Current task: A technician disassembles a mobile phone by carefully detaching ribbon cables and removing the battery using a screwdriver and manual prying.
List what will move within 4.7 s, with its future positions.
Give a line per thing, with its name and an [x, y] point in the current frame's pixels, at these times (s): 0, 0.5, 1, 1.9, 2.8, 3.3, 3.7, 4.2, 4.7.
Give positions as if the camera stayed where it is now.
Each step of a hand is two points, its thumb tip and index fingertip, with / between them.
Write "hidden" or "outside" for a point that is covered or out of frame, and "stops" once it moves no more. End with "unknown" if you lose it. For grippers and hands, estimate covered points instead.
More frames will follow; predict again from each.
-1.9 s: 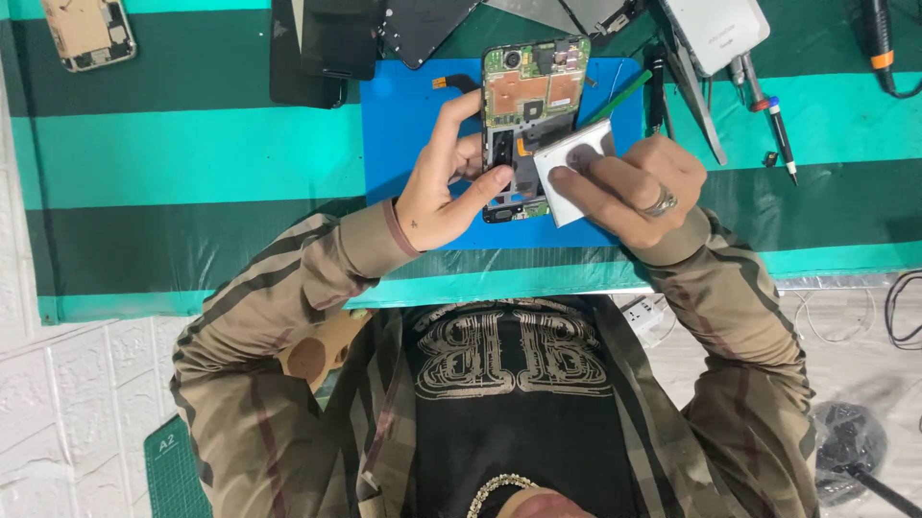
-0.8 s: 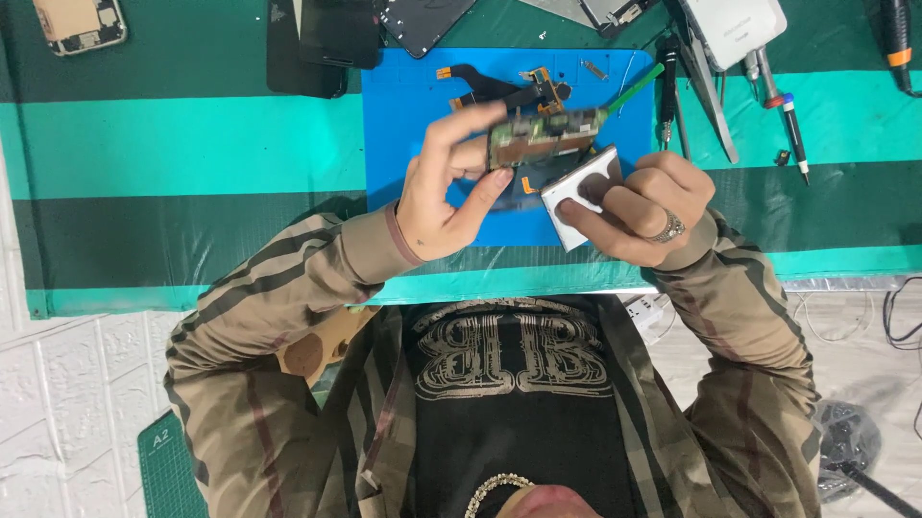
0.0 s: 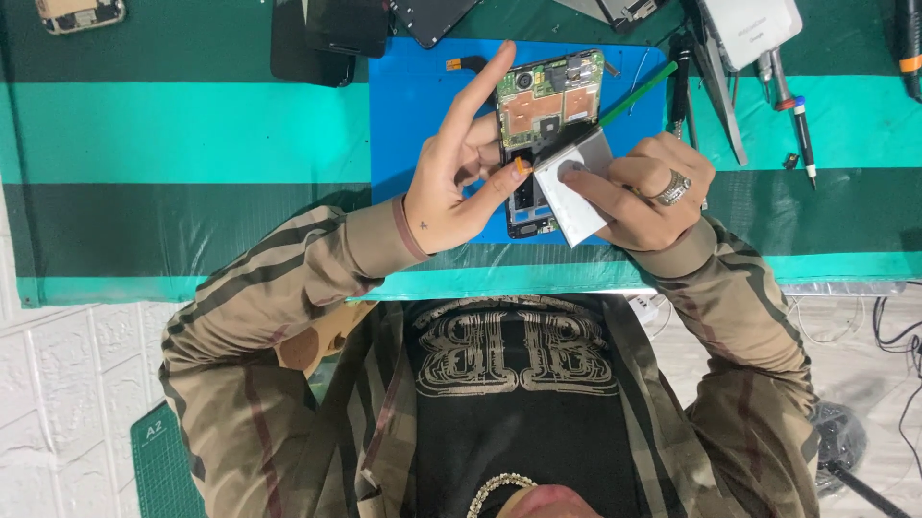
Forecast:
opened phone chassis with circuit board: [550, 141] [542, 147] [539, 148] [527, 138] [512, 121] [490, 67] [475, 54] [482, 58] [487, 52]
silver phone battery: [579, 187] [620, 165] [630, 160] [642, 155] [623, 166] [624, 171] [617, 176] [630, 161] [670, 128]
left hand: [524, 164]/[502, 66] [521, 158]/[497, 63] [518, 158]/[493, 70] [508, 142]/[472, 50] [492, 136]/[455, 55] [496, 128]/[365, 25] [476, 122]/[327, 32] [484, 127]/[345, 25] [461, 105]/outside
right hand: [561, 193]/[568, 171] [591, 175]/[603, 130] [607, 137]/[607, 113] [617, 140]/[614, 133] [609, 156]/[599, 133] [620, 133]/[617, 112] [601, 147]/[610, 121] [612, 140]/[631, 100] [662, 86]/[667, 65]

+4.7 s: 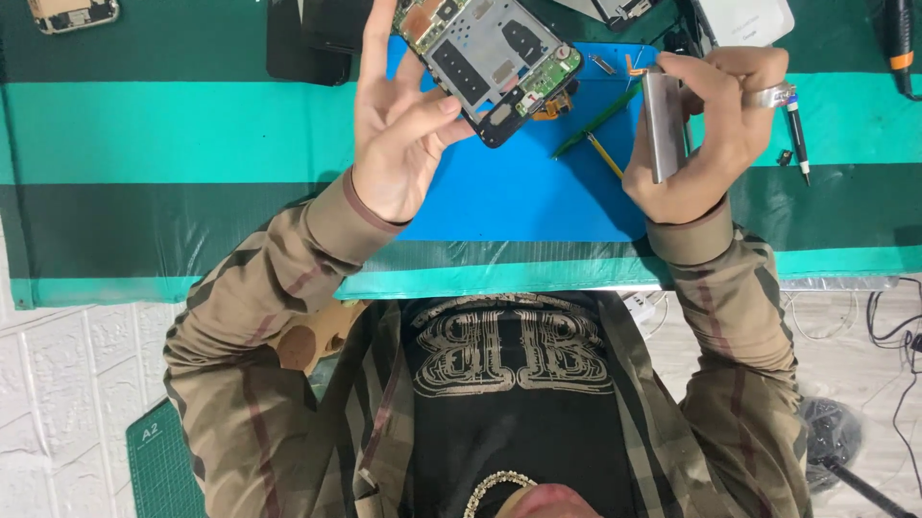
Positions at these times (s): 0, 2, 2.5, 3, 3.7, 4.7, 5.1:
opened phone chassis with circuit board: [481, 50] [546, 103] [531, 99] [501, 91] [515, 95] [500, 88] [478, 80]
silver phone battery: [664, 125] [816, 48] stops
left hand: [456, 103]/outside [532, 155]/[474, 11] [512, 145]/[495, 37] [488, 111]/[450, 13] [500, 121]/[464, 26] [505, 135]/[455, 14] [488, 125]/[427, 16]

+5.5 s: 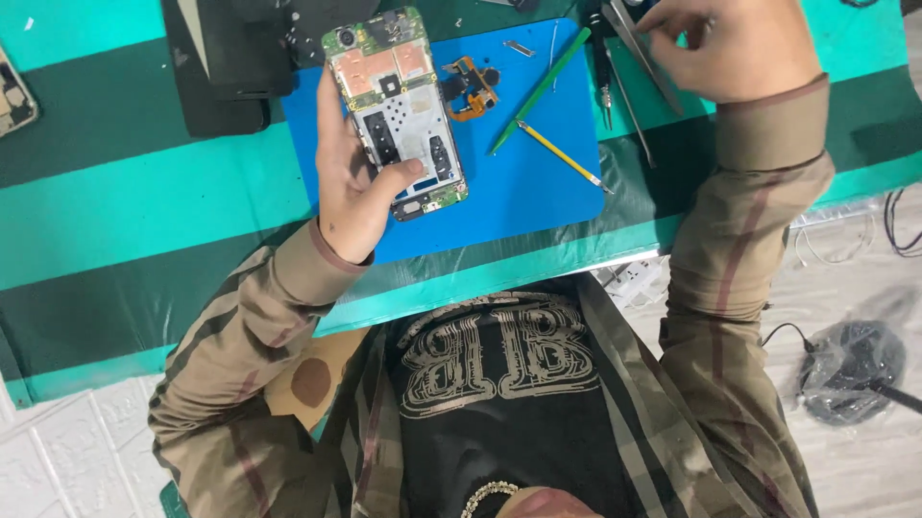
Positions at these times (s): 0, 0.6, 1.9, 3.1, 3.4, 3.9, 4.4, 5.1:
opened phone chassis with circuit board: [396, 115] [422, 134] [452, 147] [456, 154] [449, 153] [454, 149] [457, 151] [440, 151]
black precision screwdriver: [601, 66] [601, 66] [606, 42] [598, 67] [598, 67] [598, 67] [598, 47] [508, 154]
left hand: [420, 152]/[342, 57] [427, 165]/[358, 78] [444, 166]/[386, 79] [450, 181]/[399, 83] [447, 180]/[393, 79] [452, 171]/[390, 81] [455, 172]/[395, 84] [443, 176]/[378, 76]
right hand: [652, 28]/[649, 29] [600, 70]/[604, 16] [597, 44]/[598, 20] [494, 144]/[511, 119] [490, 144]/[506, 118] [600, 78]/[609, 48] [626, 60]/[623, 18] [528, 156]/[486, 167]

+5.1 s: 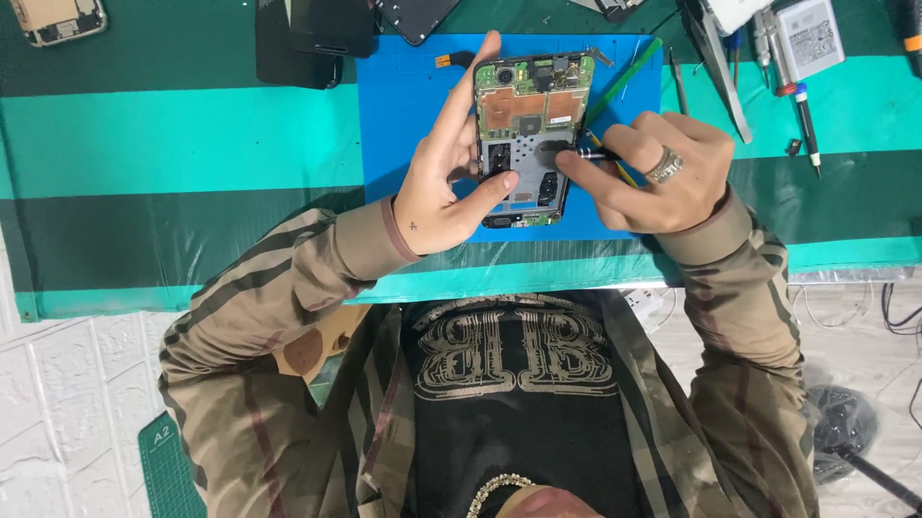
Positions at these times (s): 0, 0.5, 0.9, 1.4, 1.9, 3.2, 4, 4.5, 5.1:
opened phone chassis with circuit board: [527, 141] [530, 145] [530, 145] [533, 151] [535, 153] [540, 167] [557, 185] [574, 170] [564, 169]
black precision screwdriver: [634, 155] [683, 133] [686, 132] [688, 132] [687, 132] [683, 130] [712, 177] [715, 169] [728, 118]
left hand: [521, 167]/[487, 55] [522, 166]/[489, 57] [521, 170]/[490, 64] [519, 172]/[491, 73] [520, 176]/[496, 77] [511, 177]/[505, 117] [497, 165]/[524, 147] [513, 176]/[529, 144] [523, 180]/[530, 114]
right hand: [602, 163]/[557, 167] [671, 140]/[641, 124] [672, 143]/[643, 123] [662, 152]/[641, 122] [668, 144]/[638, 122] [664, 125]/[648, 124] [650, 168]/[662, 143] [621, 166]/[624, 155] [657, 128]/[627, 125]

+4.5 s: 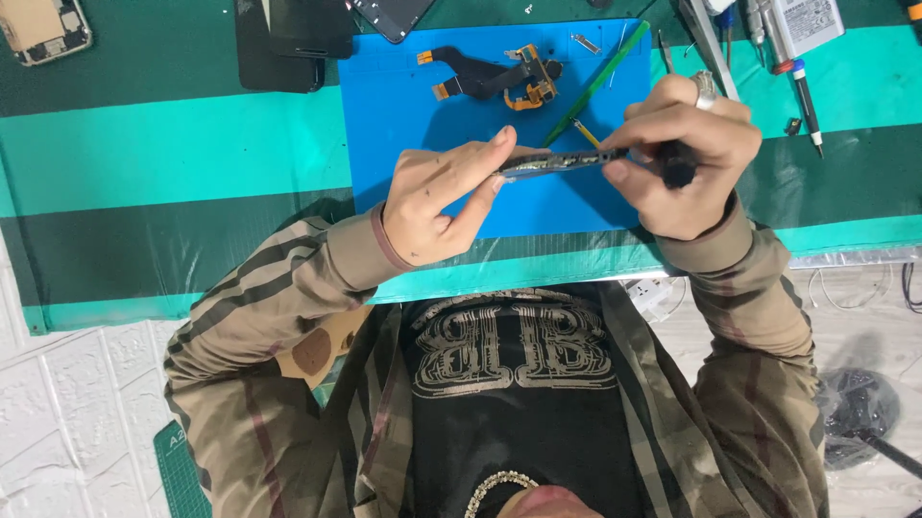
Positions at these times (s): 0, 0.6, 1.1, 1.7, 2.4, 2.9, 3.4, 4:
opened phone chassis with circuit board: [555, 164] [545, 164] [537, 159] [527, 177] [513, 172] [517, 175] [462, 182] [473, 166]
black precision screwdriver: [674, 161] [681, 109] [677, 109] [658, 100] [674, 79] [686, 95] [616, 106] [562, 127]
left hand: [494, 173]/[504, 141] [503, 177]/[504, 110] [501, 175]/[494, 99] [503, 193]/[501, 104] [508, 172]/[506, 98] [515, 170]/[501, 71] [503, 229]/[507, 105] [509, 203]/[524, 104]
right hand: [602, 158]/[606, 146] [637, 117]/[609, 115] [629, 124]/[607, 101] [611, 115]/[587, 98] [673, 81]/[677, 46] [661, 112]/[752, 48] [602, 121]/[665, 78] [551, 151]/[594, 109]

